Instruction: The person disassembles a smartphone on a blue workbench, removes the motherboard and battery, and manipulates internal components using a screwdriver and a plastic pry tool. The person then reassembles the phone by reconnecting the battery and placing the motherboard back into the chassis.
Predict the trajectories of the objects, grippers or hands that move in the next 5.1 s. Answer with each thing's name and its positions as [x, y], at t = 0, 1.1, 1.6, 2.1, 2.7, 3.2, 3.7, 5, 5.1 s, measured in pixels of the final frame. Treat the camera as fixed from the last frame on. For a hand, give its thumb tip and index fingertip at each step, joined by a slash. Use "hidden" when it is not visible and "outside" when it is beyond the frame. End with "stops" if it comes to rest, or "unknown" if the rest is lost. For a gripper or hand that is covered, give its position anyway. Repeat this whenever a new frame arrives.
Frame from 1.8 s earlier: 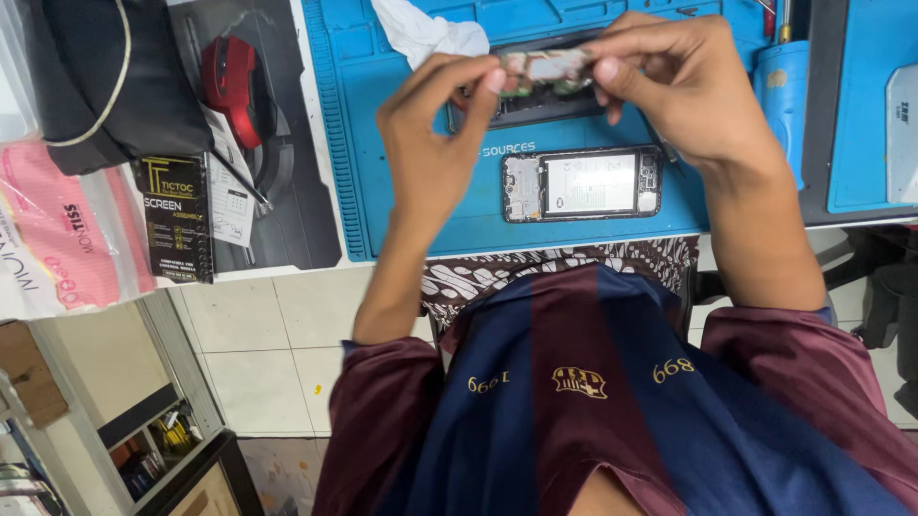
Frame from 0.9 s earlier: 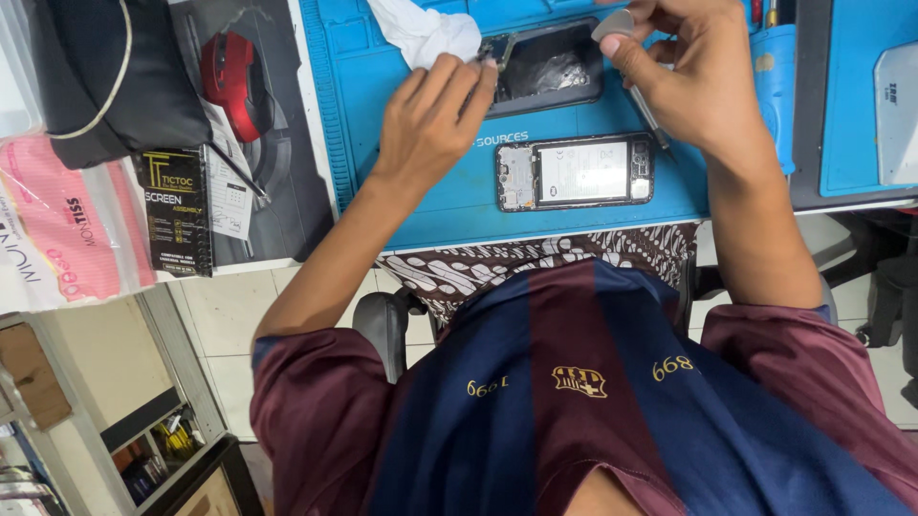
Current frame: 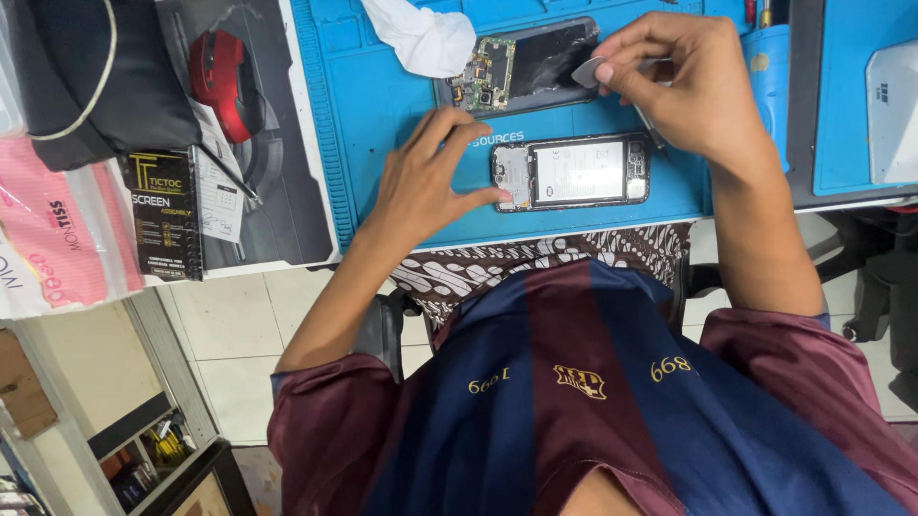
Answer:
green phone motherboard: [486, 73] [497, 69] [486, 81] [529, 62] [519, 55] [514, 32] stops
gray plastic pry pick: [588, 72] [598, 55] hidden hidden hidden [680, 11] stops
small square metal-rimmed camera module: hidden hidden hidden [554, 60] [534, 47] hidden hidden hidden hidden
left hand: [504, 199]/[479, 139] [495, 118]/[519, 23] [499, 63]/[505, 42] [509, 68]/[521, 42] [516, 70]/[512, 46] [508, 57]/[499, 48] [518, 64]/[500, 61] [517, 63]/[500, 49] [516, 63]/[499, 49]
right hand: [599, 70]/[599, 56] [627, 69]/[621, 59] [689, 10]/[672, 8] [635, 0]/[646, 1] [548, 37]/[550, 20] [513, 36]/[518, 21] [518, 29]/[521, 14] [530, 34]/[537, 14] [530, 34]/[534, 15]

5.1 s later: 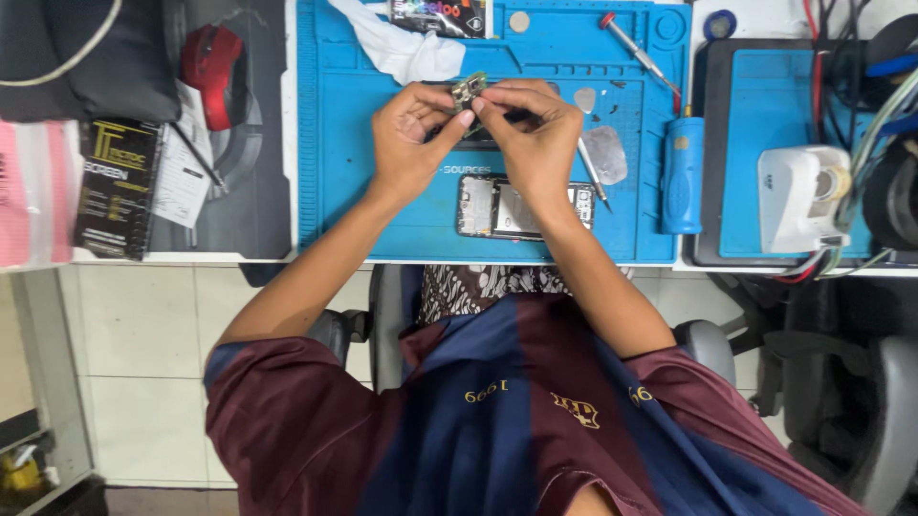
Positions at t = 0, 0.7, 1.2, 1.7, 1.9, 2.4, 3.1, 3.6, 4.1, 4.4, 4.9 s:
green phone motherboard: [468, 92] [516, 93] [500, 101] [506, 91] [511, 83] [501, 76] [499, 84] stops
left hand: [466, 118]/[453, 105] [505, 115]/[496, 101] [496, 121]/[488, 108] [502, 114]/[491, 104] [505, 103]/[496, 93] [497, 100]/[487, 90] [493, 107]/[482, 96] stops
right hand: [475, 97]/[479, 83] [515, 95]/[522, 85] [506, 103]/[513, 93] [508, 92]/[513, 78] [512, 82]/[519, 72] [505, 84]/[510, 72] [504, 91]/[512, 90] [509, 97]/[513, 99] [501, 95]/[509, 90] [494, 85]/[500, 74] [501, 94]/[502, 86]

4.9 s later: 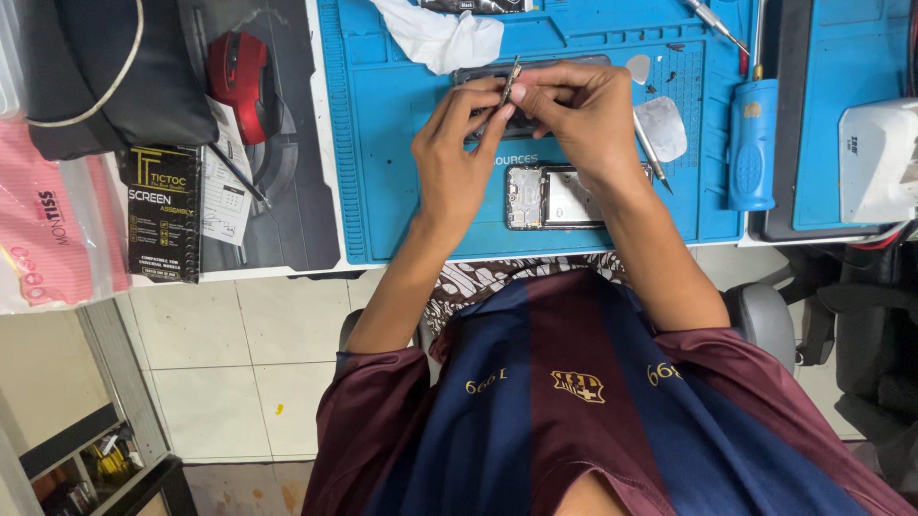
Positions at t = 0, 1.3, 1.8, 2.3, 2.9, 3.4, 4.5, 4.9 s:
green phone motherboard: [509, 82] [485, 100] [482, 98] [482, 98] [501, 73] [556, 105] [544, 108] [541, 94]
crumpled white tissue: [440, 34] [453, 38] hidden hidden [388, 76] stops
left hand: [509, 107]/[496, 97] [433, 58]/[426, 10] unknown
right hand: [513, 88]/[514, 78] [513, 107]/[528, 82] [483, 108]/[494, 66] [483, 132]/[484, 54] [518, 119]/[522, 32] [588, 140]/[595, 42] [557, 106]/[567, 97] [553, 88]/[561, 81]

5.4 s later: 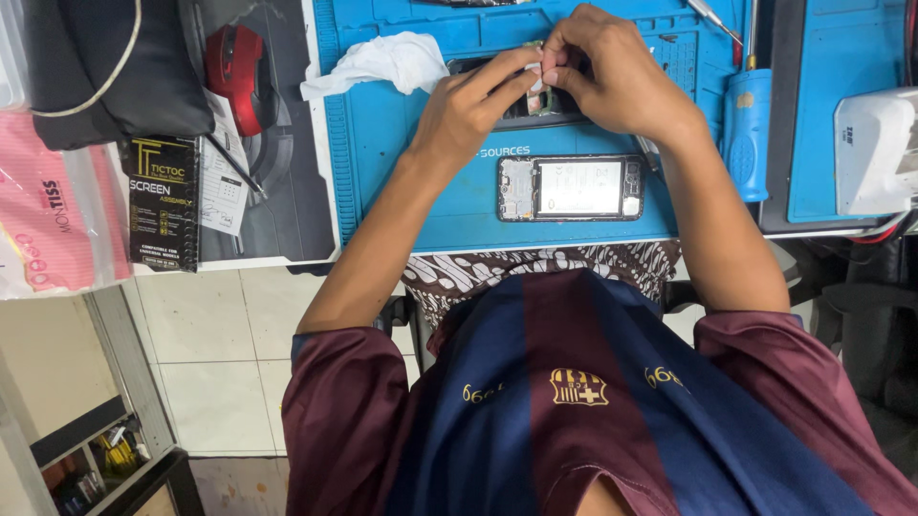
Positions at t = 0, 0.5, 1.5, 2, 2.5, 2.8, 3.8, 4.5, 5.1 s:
green phone motherboard: [538, 80] [537, 75] [540, 88] [539, 93] [539, 93] [531, 82] [504, 36] stops
small black camera module: hidden hidden hidden hidden hidden hidden [617, 75] [590, 89] hidden
left hand: [515, 92]/[532, 72] [513, 84]/[532, 67] [522, 86]/[535, 73] [526, 82]/[535, 76] [524, 81]/[534, 76] [520, 72]/[528, 62] [505, 52]/[501, 56] [506, 53]/[502, 55] [507, 56]/[507, 44]
right hand: [546, 73]/[551, 63] [562, 58]/[568, 53] [553, 75]/[556, 69] [558, 80]/[550, 75] [559, 76]/[555, 77] [548, 70]/[552, 72] [648, 65]/[630, 79] [617, 70]/[605, 94] [561, 72]/[562, 74]

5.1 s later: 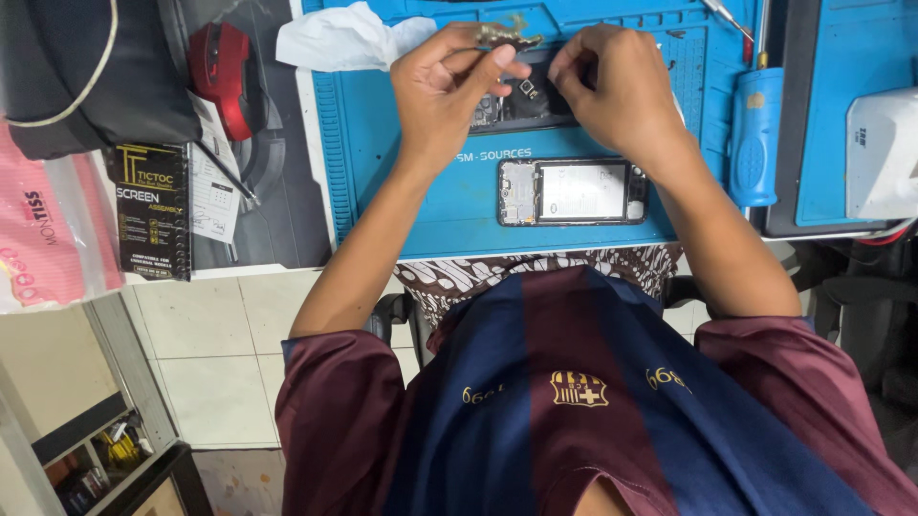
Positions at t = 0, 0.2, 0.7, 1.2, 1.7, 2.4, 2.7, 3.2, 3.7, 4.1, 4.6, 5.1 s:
green phone motherboard: [506, 36] [510, 61] [546, 86] [520, 61] [521, 60] [536, 83] [544, 79] [538, 87] [535, 83] [516, 41] [507, 39] [531, 54]
left hand: [505, 54]/[504, 41] [512, 75]/[508, 46] [529, 92]/[540, 76] [523, 81]/[510, 90] [528, 84]/[519, 87] [538, 101]/[536, 82] [537, 100]/[535, 79] [531, 103]/[533, 80] [536, 99]/[533, 77] [519, 70]/[506, 69] [502, 57]/[508, 53] [515, 76]/[526, 67]
right hand: [562, 68]/[563, 70] [563, 63]/[566, 59] [558, 27]/[549, 30] [560, 65]/[563, 79] [568, 70]/[573, 53] [555, 78]/[559, 72] [552, 88]/[553, 81] [556, 83]/[563, 80] [554, 78]/[566, 72] [575, 91]/[583, 81] [601, 46]/[604, 45] [570, 71]/[575, 74]

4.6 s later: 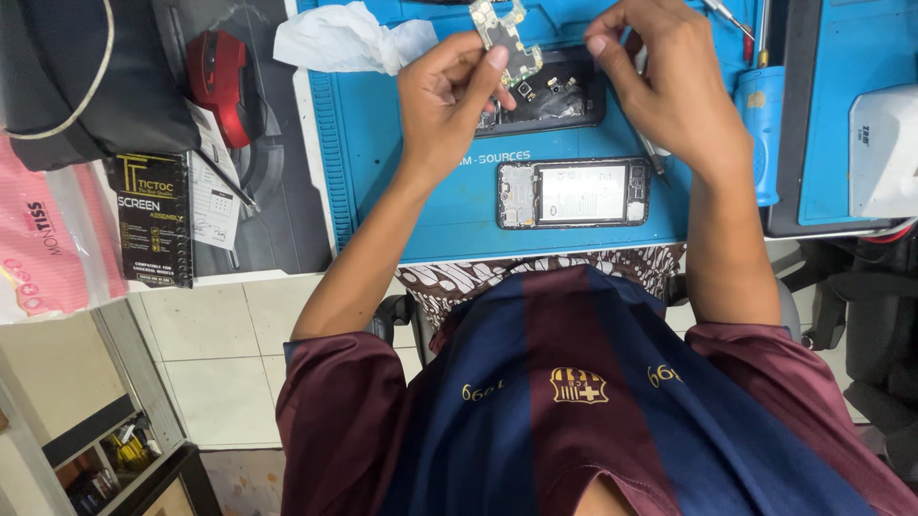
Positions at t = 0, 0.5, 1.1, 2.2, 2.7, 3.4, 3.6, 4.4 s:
green phone motherboard: [505, 39] [528, 54] [529, 73] [466, 90] [474, 98] [479, 83] stops
phone chassis with battery: [572, 193] [572, 193] [572, 193] [567, 195] [573, 182] [533, 130] [530, 143] [507, 146]
left hand: [500, 57]/[506, 53] [513, 75]/[524, 67] [514, 105]/[506, 12] [487, 99]/[439, 81] [490, 110]/[446, 57] [537, 160]/[541, 111] [549, 168]/[529, 94] [570, 180]/[495, 90]
right hand: [600, 45]/[602, 44] [568, 71]/[574, 73] [568, 69]/[573, 71] [567, 243]/[555, 154] [577, 223]/[584, 141] [624, 167]/[694, 98] [646, 157]/[685, 119] [619, 160]/[640, 127]

